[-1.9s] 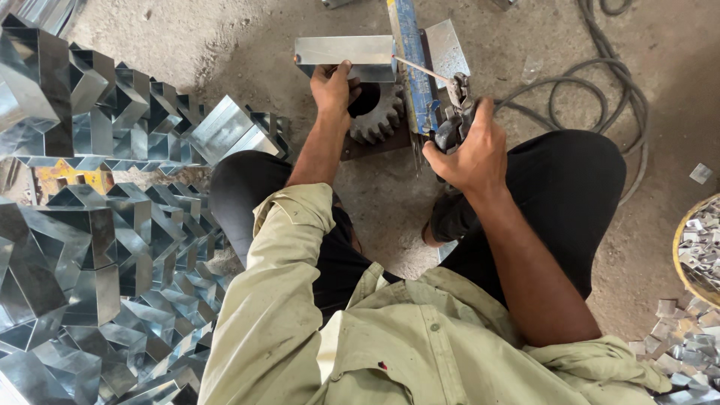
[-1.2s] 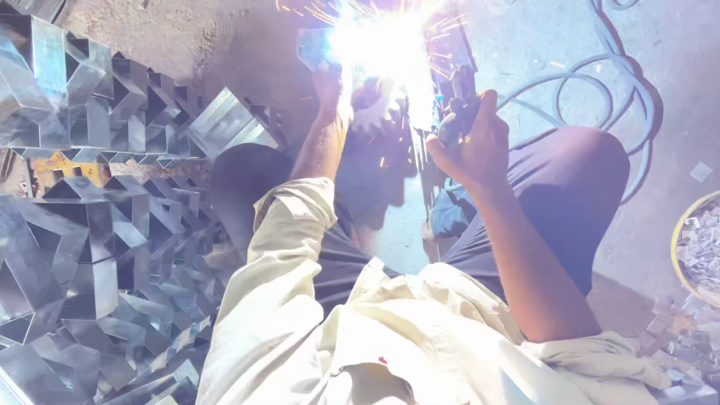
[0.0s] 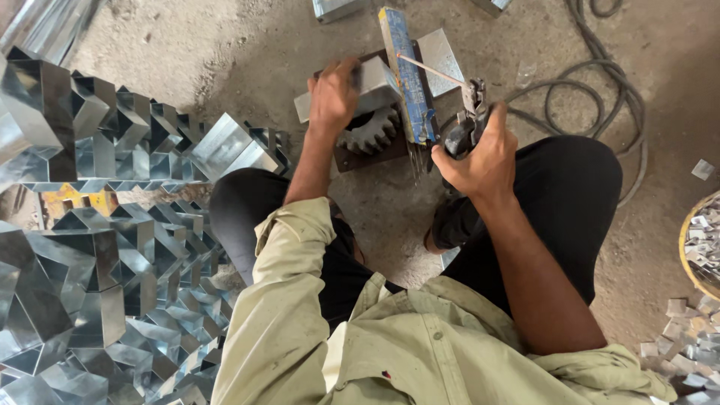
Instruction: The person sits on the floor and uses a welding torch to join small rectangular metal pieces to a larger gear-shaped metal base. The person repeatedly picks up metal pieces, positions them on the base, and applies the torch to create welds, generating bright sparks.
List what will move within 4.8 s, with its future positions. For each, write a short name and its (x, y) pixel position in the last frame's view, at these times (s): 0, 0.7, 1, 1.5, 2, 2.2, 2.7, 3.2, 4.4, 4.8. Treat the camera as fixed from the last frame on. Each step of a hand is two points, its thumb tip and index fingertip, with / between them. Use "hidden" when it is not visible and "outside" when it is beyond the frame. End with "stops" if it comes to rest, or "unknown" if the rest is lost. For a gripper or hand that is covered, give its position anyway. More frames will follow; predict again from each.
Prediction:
welding electrode holder with rod: (469, 117) (462, 120) (462, 120) (484, 115) (484, 115) (483, 117) (464, 125) (461, 126) (489, 111) (477, 117)
rectangular sheet metal box: (351, 91) (358, 90) (358, 90) (358, 90) (358, 92) (343, 50) (351, 71) stops
left hand: (348, 88)/(354, 64) (324, 43)/(331, 31) (320, 40)/(321, 25) (286, 28)/(290, 12) (360, 110)/(352, 72) (354, 54)/(332, 56) (349, 70)/(339, 68) (336, 78)/(332, 87) (325, 79)/(329, 82) (346, 62)/(346, 61)
right hand: (437, 142)/(482, 109) (436, 148)/(470, 119) (439, 146)/(470, 125) (447, 139)/(486, 111) (446, 141)/(493, 98) (446, 142)/(492, 107) (435, 153)/(478, 116) (434, 155)/(476, 118) (450, 141)/(489, 115) (451, 141)/(496, 106)

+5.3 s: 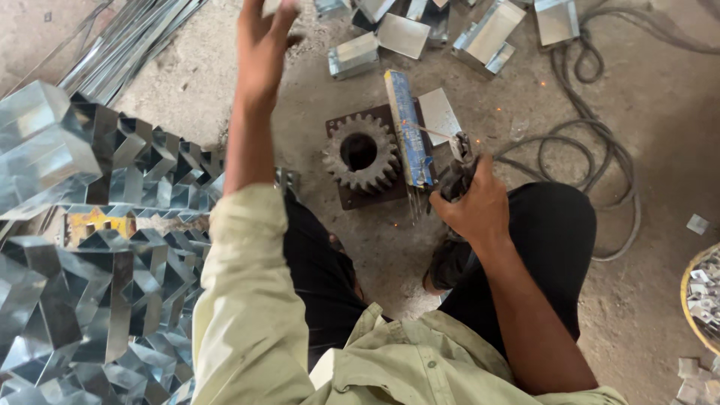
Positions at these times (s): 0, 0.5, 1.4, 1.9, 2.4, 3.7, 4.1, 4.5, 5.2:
welding electrode holder with rod: (459, 166) (418, 171) (424, 186) (440, 175) (429, 176) (425, 171) (427, 168) stops
rectangular sheet metal box: hidden hidden hidden (333, 141) (340, 143) (333, 140) (333, 140) (333, 140) (324, 119)
left hand: (282, 17)/outside (60, 323)/outside unknown
right hand: (434, 191)/(472, 162) (400, 202)/(427, 167) (398, 207)/(439, 168) (409, 193)/(450, 167) (403, 196)/(441, 165) (402, 192)/(435, 165) (406, 191)/(433, 169) (404, 187)/(435, 163) (405, 188)/(440, 154)

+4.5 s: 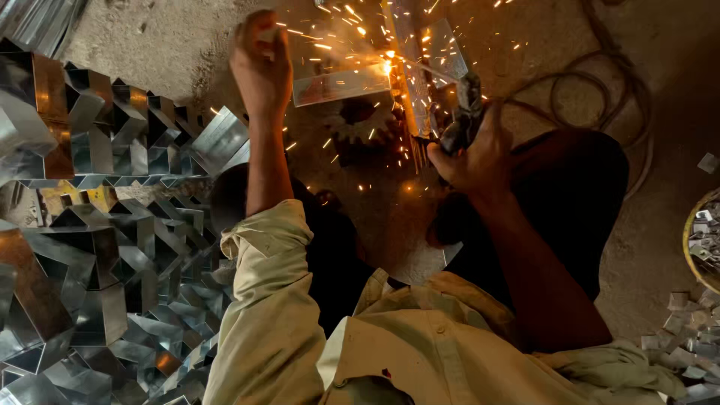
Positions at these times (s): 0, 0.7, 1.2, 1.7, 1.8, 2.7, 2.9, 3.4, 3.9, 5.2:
welding electrode holder with rod: (465, 113) (463, 117) (454, 122) (450, 117) (451, 117) (463, 114) stops
rectangular sheet metal box: (341, 87) (326, 64) (342, 70) (342, 67) (343, 67) (342, 71) (341, 71) (326, 67) (349, 86) (354, 90)
left hand: (280, 33)/(274, 18) (328, 55)/(316, 52) (338, 69)/(333, 62) (321, 65)/(322, 72) (312, 62)/(313, 67) (305, 68)/(309, 74) (324, 71)/(328, 75) (353, 93)/(347, 80) (347, 79)/(359, 67) (310, 43)/(319, 30)
right hand: (430, 143)/(468, 113) (431, 144)/(475, 102) (425, 146)/(475, 103) (423, 146)/(468, 104) (424, 146)/(468, 105) (431, 139)/(469, 115) (429, 140)/(471, 110) (429, 138)/(477, 99) (430, 141)/(474, 103) (436, 141)/(469, 116)

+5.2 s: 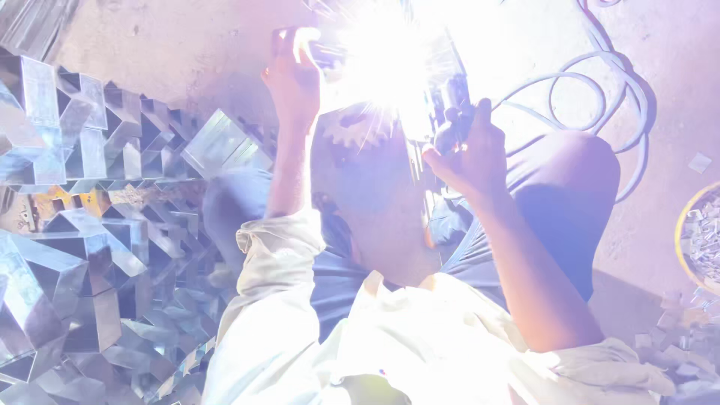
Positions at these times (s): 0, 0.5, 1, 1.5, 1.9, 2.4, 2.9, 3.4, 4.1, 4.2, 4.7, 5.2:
welding electrode holder with rod: (454, 116) (469, 110) (469, 111) (451, 117) (443, 120) (443, 120) (446, 120) (453, 113) (472, 103) (470, 102) (456, 113) (462, 116)
rectangular sheet metal box: (349, 90) (349, 90) (348, 92) (334, 71) (336, 70) (336, 69) (337, 68) (337, 68) (328, 70) (325, 73) (311, 85) hidden
left hand: (302, 46)/(310, 34) (273, 42)/(278, 19) (350, 108)/(344, 68) (332, 71)/(325, 65) (336, 69)/(339, 75) (285, 67)/(299, 73) (286, 68)/(294, 70) (286, 79)/(298, 80) (312, 62)/(320, 67) (308, 61)/(313, 66) (301, 56)/(299, 59) unknown
right hand: (431, 143)/(463, 117) (433, 138)/(473, 110) (433, 137)/(475, 106) (423, 145)/(466, 108) (416, 149)/(457, 110) (416, 149)/(458, 108) (420, 149)/(455, 118) (423, 145)/(456, 114) (435, 131)/(484, 97) (436, 130)/(483, 100) (429, 140)/(478, 104) (433, 142)/(476, 110)

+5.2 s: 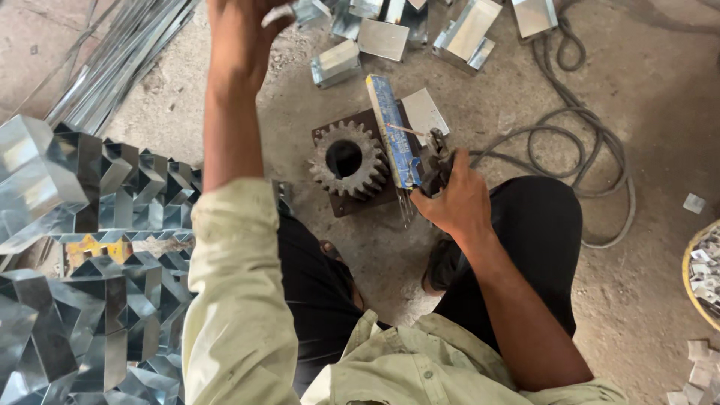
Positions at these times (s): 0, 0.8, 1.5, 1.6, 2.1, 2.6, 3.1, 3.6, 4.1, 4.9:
welding electrode holder with rod: (439, 164) (418, 182) (431, 173) (429, 171) (435, 159) (421, 165) stops
rectangular sheet metal box: hidden outside outside outside (324, 139) (331, 134) stops
right hand: (414, 187)/(451, 159) (399, 209)/(432, 176) (403, 204)/(435, 183) (400, 202)/(431, 180) (399, 186)/(446, 146) (394, 190)/(432, 151) (395, 192)/(432, 151) (398, 188)/(434, 150) (397, 188)/(429, 148) (395, 187)/(426, 150)

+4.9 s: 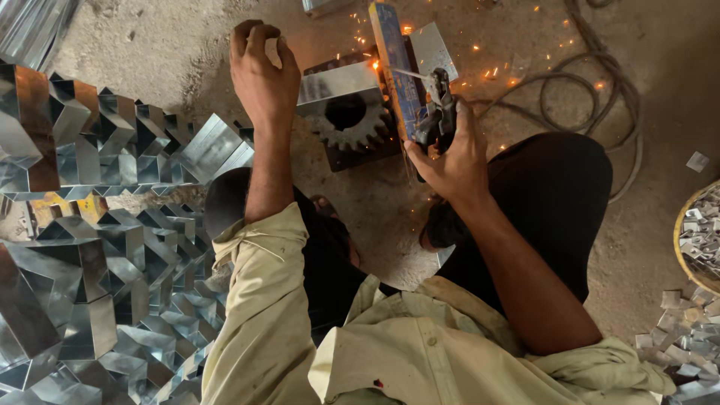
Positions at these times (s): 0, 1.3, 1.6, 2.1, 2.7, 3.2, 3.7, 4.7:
welding electrode holder with rod: (438, 111) (455, 105) (460, 104) (465, 104) (443, 121) (440, 121) (445, 115) (439, 117)
rectangular sheet metal box: (336, 84) (335, 87) (298, 47) (315, 18) (339, 72) stops
left hand: (278, 41)/(272, 36) (350, 107)/(340, 58) (312, 70)/(315, 43) (330, 58)/(304, 37) (334, 71)/(332, 79) (334, 70)/(338, 88) (275, 40)/(280, 56) (278, 43)/(283, 55)
right hand: (409, 142)/(447, 99) (418, 132)/(458, 99) (419, 130)/(464, 96) (427, 135)/(480, 93) (419, 151)/(458, 101) (418, 148)/(455, 97) (420, 145)/(459, 98) (428, 139)/(458, 96)

